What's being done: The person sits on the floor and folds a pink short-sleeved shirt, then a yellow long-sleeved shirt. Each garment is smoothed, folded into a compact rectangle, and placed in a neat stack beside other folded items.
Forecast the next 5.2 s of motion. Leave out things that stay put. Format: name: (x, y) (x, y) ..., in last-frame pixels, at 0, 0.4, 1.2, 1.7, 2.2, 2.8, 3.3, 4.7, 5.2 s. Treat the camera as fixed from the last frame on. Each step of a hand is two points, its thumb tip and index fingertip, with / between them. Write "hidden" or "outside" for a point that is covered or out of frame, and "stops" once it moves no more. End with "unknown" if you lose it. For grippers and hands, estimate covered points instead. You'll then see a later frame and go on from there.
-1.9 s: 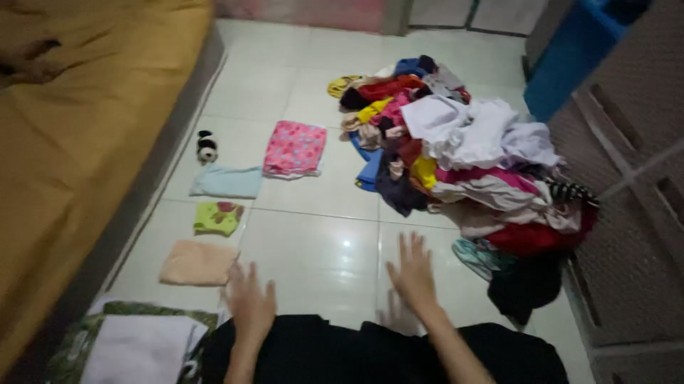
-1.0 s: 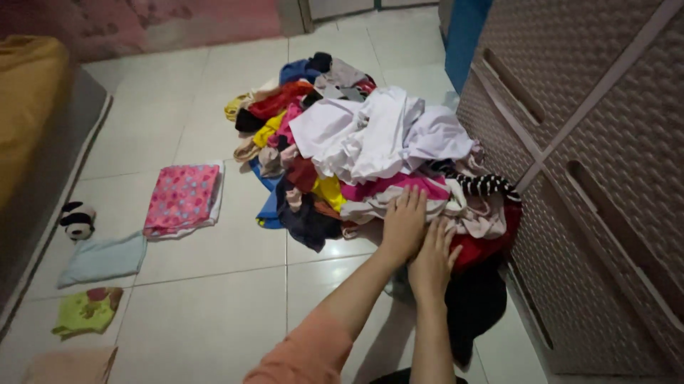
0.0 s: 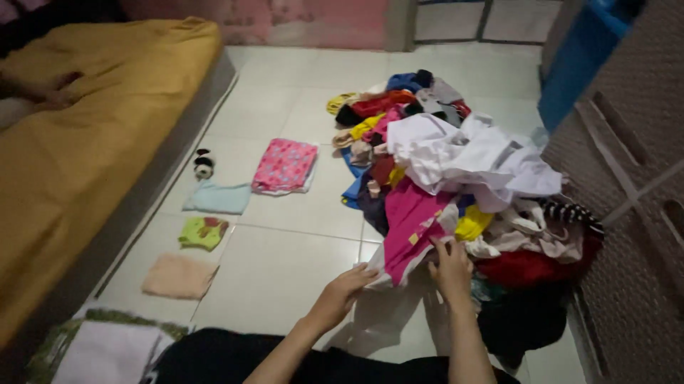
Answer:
pink shirt with light grey sleeves: (413, 229) (355, 267) (336, 328) (331, 327) (328, 330) (323, 331) (325, 330) (300, 300) (281, 298)
left hand: (360, 290)/(375, 273) (271, 302)/(277, 297) (286, 337)/(295, 318) (283, 348)/(283, 331) (281, 340)/(292, 325) (276, 339)/(276, 321) (285, 360)/(278, 324) (223, 275)/(233, 257) (209, 244)/(221, 230)
right hand: (430, 266)/(435, 239) (382, 308)/(385, 294) (392, 332)/(393, 322) (395, 333)/(391, 323) (394, 338)/(388, 331) (373, 340)/(379, 338) (392, 336)/(396, 334) (390, 275)/(398, 266) (409, 244)/(411, 242)

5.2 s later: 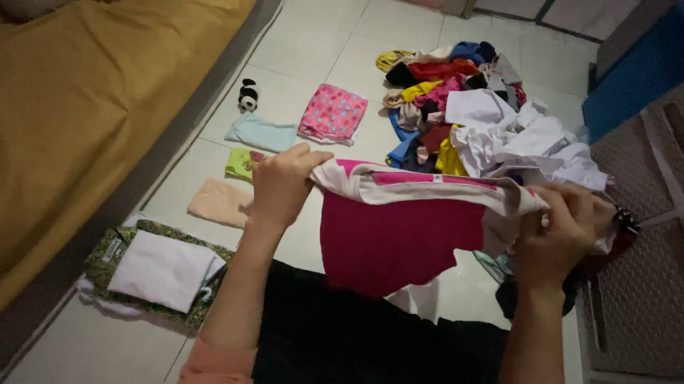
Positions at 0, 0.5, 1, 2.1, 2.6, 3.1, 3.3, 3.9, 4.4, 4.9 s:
pink shirt with light grey sleeves: (398, 229) (386, 199) (365, 200) (364, 215) (362, 209) (369, 222) (374, 237) (372, 229) (365, 222) (369, 221)
left hand: (315, 168)/(330, 155) (314, 130)/(333, 106) (300, 228)/(306, 226) (334, 204)/(325, 196) (332, 200)/(326, 200) (328, 203)/(318, 201) (323, 230)/(315, 225) (333, 195)/(330, 193) (335, 184)/(324, 174) (324, 166)/(327, 170)
right hand: (532, 199)/(531, 198) (503, 147)/(497, 132) (426, 272)/(418, 270) (407, 227)/(418, 224) (401, 214)/(409, 221) (424, 235)/(430, 243) (426, 269)/(434, 275) (418, 224)/(427, 228) (405, 215)/(420, 205) (427, 222)/(423, 213)

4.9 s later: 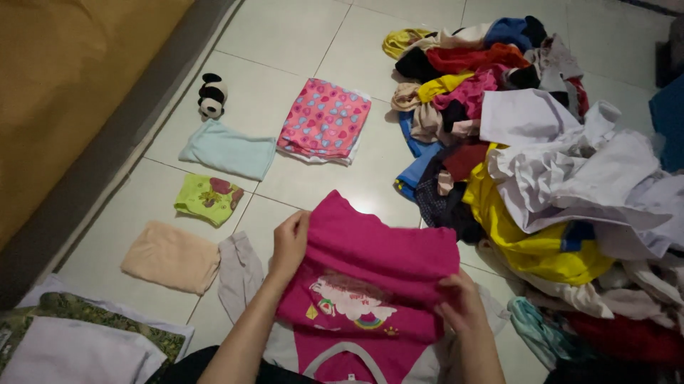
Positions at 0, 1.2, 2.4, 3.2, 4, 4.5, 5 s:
pink shirt with light grey sleeves: (369, 286) (375, 306) (424, 272) (366, 258) (360, 278) (359, 281) (353, 276)
left hand: (307, 215)/(313, 216) (290, 228)/(301, 213) (291, 168)/(292, 156) (268, 280)/(262, 266) (273, 284)/(262, 282) (273, 275)/(260, 274) (286, 228)/(272, 242)
right hand: (447, 283)/(441, 268) (504, 290)/(504, 283) outside/(302, 349) (440, 337)/(483, 327) (406, 348)/(426, 318) (403, 330)/(424, 303) (390, 329)/(415, 299)

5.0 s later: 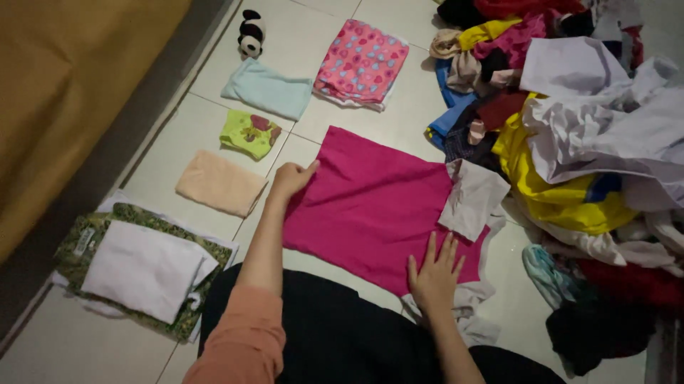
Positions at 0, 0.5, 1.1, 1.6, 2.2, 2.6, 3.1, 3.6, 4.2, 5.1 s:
pink shirt with light grey sleeves: (379, 211) (386, 209) (385, 211) (388, 209) (391, 201) (396, 208) (397, 215) (406, 210) (409, 209) (404, 201)
left hand: (319, 165)/(305, 178) (326, 138)/(316, 140) (339, 124)/(333, 127) (336, 118)/(327, 119) (373, 206)/(361, 177) (324, 216)/(304, 193) (344, 265)/(356, 232) (325, 226)/(330, 217) (319, 193)/(315, 188) (318, 203)/(326, 190)
right hand: (410, 258)/(436, 234) (411, 255)/(436, 230) (430, 209)/(436, 202) (420, 191)/(434, 170) (408, 228)/(431, 207) (446, 258)/(468, 235) (447, 322)/(481, 300) (491, 314)/(486, 308) (534, 216)/(523, 215) (502, 257)/(496, 258)

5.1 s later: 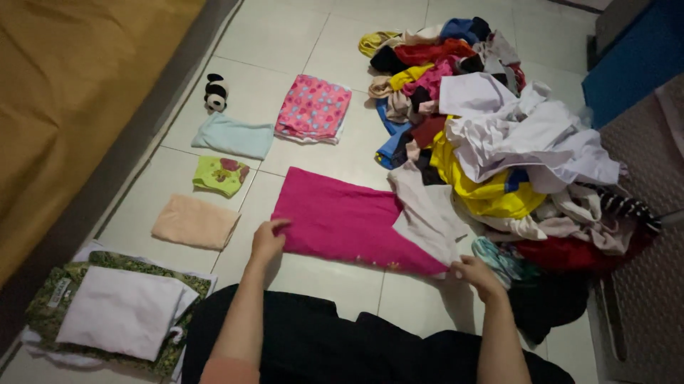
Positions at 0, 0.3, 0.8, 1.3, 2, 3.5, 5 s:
pink shirt with light grey sleeves: (361, 222) (360, 226) (360, 233) (350, 236) (353, 236) (345, 235) (342, 231)
left hand: (285, 233)/(291, 221) (295, 237)/(295, 225) (289, 257)/(289, 238) (273, 255)/(279, 238) (285, 244)/(286, 226) (260, 239)/(268, 226) (320, 258)/(308, 229)
right hand: (452, 259)/(449, 262) (441, 260)/(439, 264) (428, 299)/(433, 292) (436, 309)/(446, 296) (429, 289)/(439, 291) (425, 275)/(432, 280) (404, 276)/(416, 279)

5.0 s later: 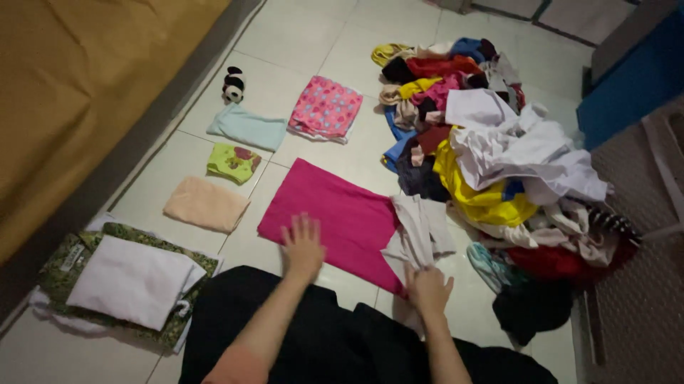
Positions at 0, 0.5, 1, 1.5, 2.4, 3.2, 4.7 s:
left hand: (325, 249)/(315, 220) (364, 284)/(371, 257) (363, 283)/(373, 255) (379, 272)/(377, 259) (352, 233)/(341, 222) (347, 243)/(354, 230) (325, 189)/(336, 173)
right hand: (405, 269)/(415, 274) (416, 208)/(412, 197) (424, 197)/(428, 195) (453, 207)/(454, 201) (410, 288)/(425, 266) (414, 285)/(416, 272) (423, 250)/(436, 228)

